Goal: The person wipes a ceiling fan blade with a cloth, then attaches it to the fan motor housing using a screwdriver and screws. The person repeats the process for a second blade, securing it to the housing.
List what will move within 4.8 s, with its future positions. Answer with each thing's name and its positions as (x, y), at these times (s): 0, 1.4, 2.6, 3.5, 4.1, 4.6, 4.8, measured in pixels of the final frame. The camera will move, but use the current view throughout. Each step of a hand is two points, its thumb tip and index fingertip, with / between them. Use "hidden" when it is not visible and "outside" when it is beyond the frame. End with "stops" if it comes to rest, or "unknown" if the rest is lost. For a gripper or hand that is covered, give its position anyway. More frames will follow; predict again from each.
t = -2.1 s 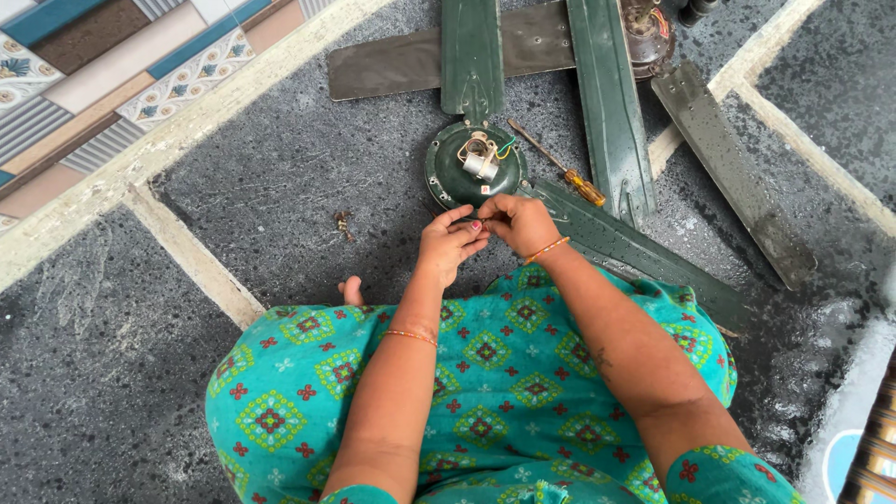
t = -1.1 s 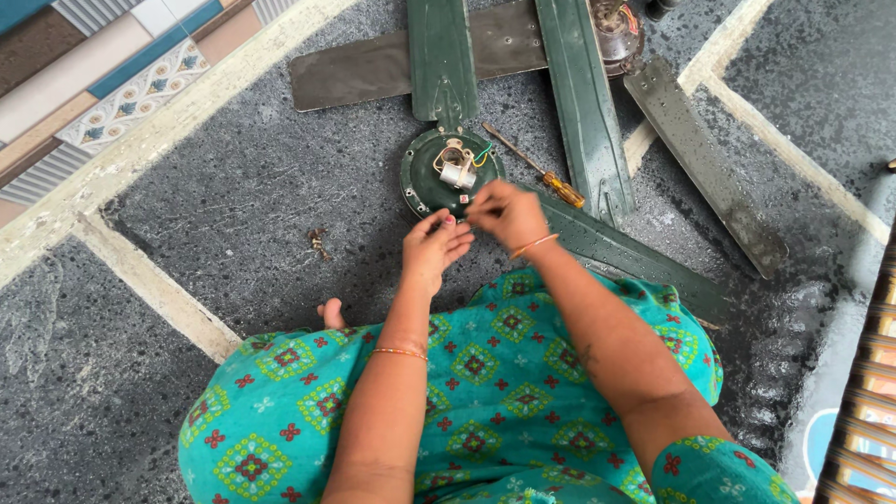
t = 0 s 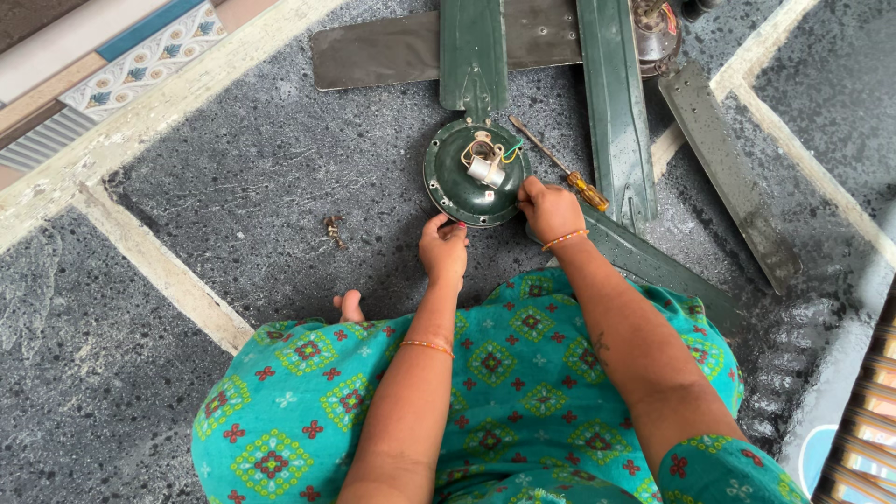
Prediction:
yellow-handled screwdriver: (566, 169) (566, 169) (561, 166) (626, 146) (599, 171) (588, 172) (589, 174)
left hand: (464, 224)/(452, 216) (464, 224)/(455, 217) (461, 221)/(452, 215) (466, 220)/(428, 202) (469, 224)/(436, 199) stops
right hand: (519, 203)/(527, 196) (517, 205)/(525, 200) (587, 175)/(590, 170) (656, 140)/(675, 122) (632, 159)/(645, 125) (620, 163)/(627, 128) (622, 163)/(629, 130)

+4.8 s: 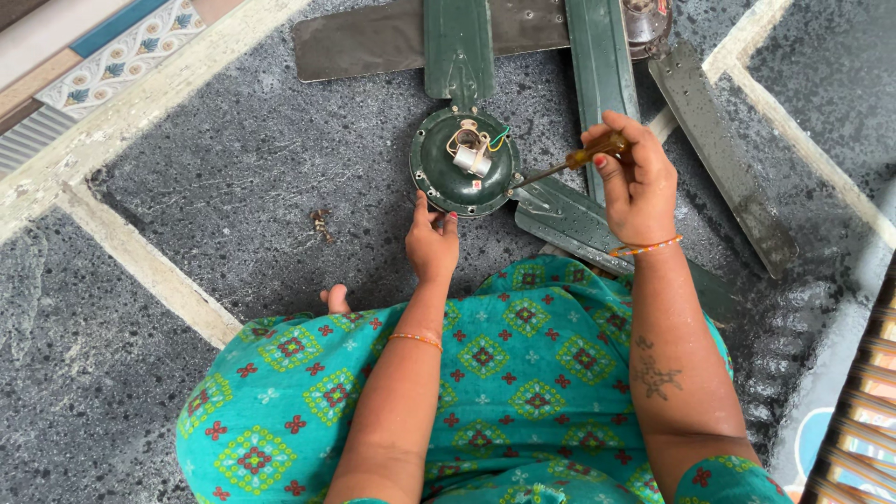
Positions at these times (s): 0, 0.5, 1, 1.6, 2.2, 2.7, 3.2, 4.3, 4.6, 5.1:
yellow-handled screwdriver: (568, 162) (564, 164) (565, 162) (569, 155) (570, 159) (566, 156) (575, 157) (583, 203) (616, 181) (590, 202)
small metal screw: (511, 190) (510, 192) (511, 193) (512, 193) (513, 191) (511, 190) (513, 190) (515, 225) hidden hidden
left hand: (453, 216)/(420, 190) (453, 215)/(419, 190) (454, 216)/(421, 190) (453, 216)/(421, 190) (453, 215)/(421, 189) (453, 215)/(420, 190) (453, 214)/(420, 188) (109, 365)/(35, 356) (230, 485)/(183, 479) (254, 497)/(230, 482)
right hand: (601, 151)/(607, 117) (596, 154)/(598, 120) (602, 144)/(613, 108) (617, 135)/(633, 129) (603, 132)/(629, 125) (599, 133)/(622, 120) (610, 132)/(642, 134) (620, 159)/(647, 177) (692, 168)/(683, 190) (599, 212)/(629, 202)

